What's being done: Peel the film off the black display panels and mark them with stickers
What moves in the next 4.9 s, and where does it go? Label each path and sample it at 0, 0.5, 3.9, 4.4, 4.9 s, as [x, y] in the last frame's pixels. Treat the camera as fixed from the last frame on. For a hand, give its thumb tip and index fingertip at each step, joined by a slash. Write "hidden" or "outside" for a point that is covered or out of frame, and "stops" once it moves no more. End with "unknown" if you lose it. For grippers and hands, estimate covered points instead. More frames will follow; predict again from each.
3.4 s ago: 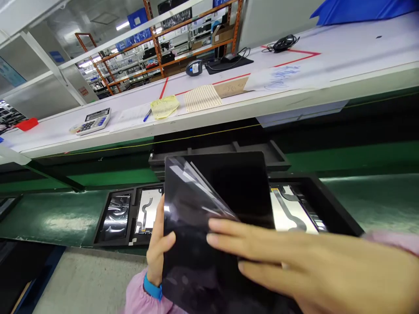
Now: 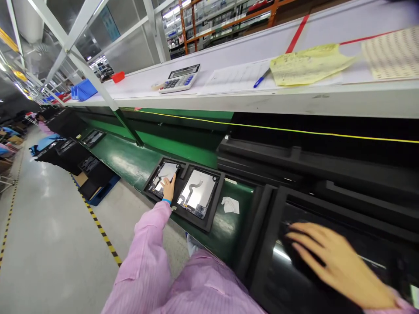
black display panel with film: [327, 266] [327, 266] outside outside outside
left hand: [180, 185]/[176, 178] [265, 158]/[270, 147] [321, 256]/[314, 215] [313, 227]/[307, 205] [337, 237]/[327, 203]
right hand: [293, 250]/[276, 230] [291, 293]/[268, 267] unknown

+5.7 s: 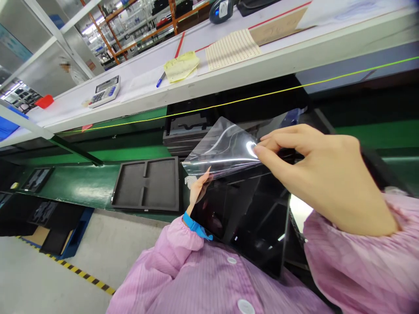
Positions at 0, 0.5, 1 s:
black display panel with film: [242, 205] [199, 169] hidden
right hand: [265, 147]/[262, 161] [265, 153]/[255, 146] [267, 168]/[270, 166]

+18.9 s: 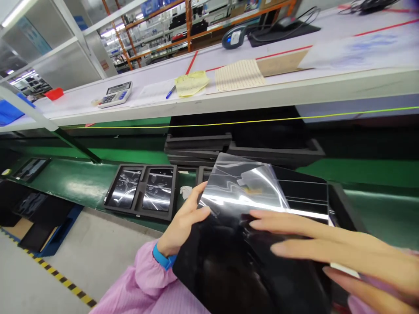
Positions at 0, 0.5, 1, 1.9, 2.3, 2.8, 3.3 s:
black display panel with film: [252, 240] [275, 223] [269, 227] [304, 167] [275, 140] [265, 135] [264, 134]
left hand: [212, 206]/[212, 181] [223, 188]/[214, 161] [218, 182]/[215, 160] [234, 194]/[236, 183] [228, 193]/[221, 175] [229, 193]/[224, 178] [180, 178]/[180, 168]

